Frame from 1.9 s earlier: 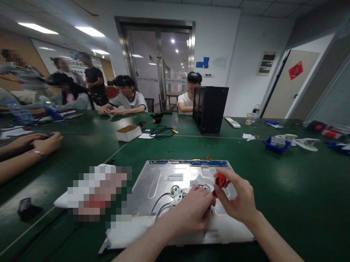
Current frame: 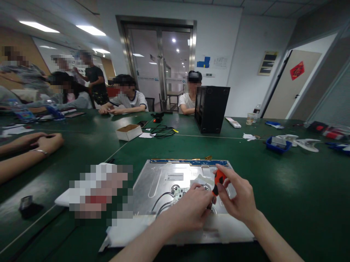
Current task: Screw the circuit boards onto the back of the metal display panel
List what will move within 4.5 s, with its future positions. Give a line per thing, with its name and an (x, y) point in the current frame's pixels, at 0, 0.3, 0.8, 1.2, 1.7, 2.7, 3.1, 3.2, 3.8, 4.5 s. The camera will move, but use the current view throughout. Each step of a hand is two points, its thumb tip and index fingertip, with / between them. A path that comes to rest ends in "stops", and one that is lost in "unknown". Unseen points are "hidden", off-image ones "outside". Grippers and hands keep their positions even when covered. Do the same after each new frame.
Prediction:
right hand: (220, 185)/(215, 167) (220, 184)/(215, 169) (217, 182)/(216, 172) (215, 185)/(219, 174) (217, 184)/(216, 171) (216, 185)/(218, 171) (219, 185)/(215, 171) stops

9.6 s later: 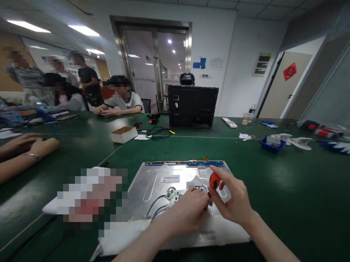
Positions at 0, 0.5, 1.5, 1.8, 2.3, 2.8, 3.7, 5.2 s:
orange and black screwdriver: (213, 185) (214, 185) (214, 186) (214, 186) (214, 186) (218, 185) (228, 177) (231, 182)
metal display panel with circuit boards: (176, 202) (176, 202) (176, 202) (176, 202) (176, 202) (176, 202) (176, 202) (212, 196)
left hand: (202, 214)/(210, 211) (203, 214)/(211, 210) (202, 214)/(208, 212) (202, 214)/(207, 212) (203, 215)/(210, 211) (202, 217)/(211, 210) (203, 212)/(204, 192) (171, 252)/(176, 209)
right hand: (213, 187)/(210, 168) (212, 186)/(210, 168) (210, 186)/(210, 169) (210, 188)/(210, 171) (212, 187)/(211, 172) (216, 186)/(214, 172) (225, 175)/(222, 160) (226, 180)/(229, 183)

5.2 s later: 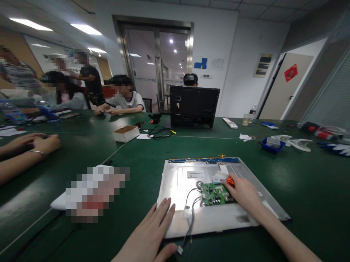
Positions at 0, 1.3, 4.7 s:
orange and black screwdriver: (231, 182) (286, 197) hidden
metal display panel with circuit boards: (212, 194) (249, 189) hidden
left hand: (173, 247)/(177, 207) (229, 231)/(225, 203) (261, 233)/(246, 216)
right hand: (226, 180)/(229, 183) (278, 199)/(277, 202) unknown

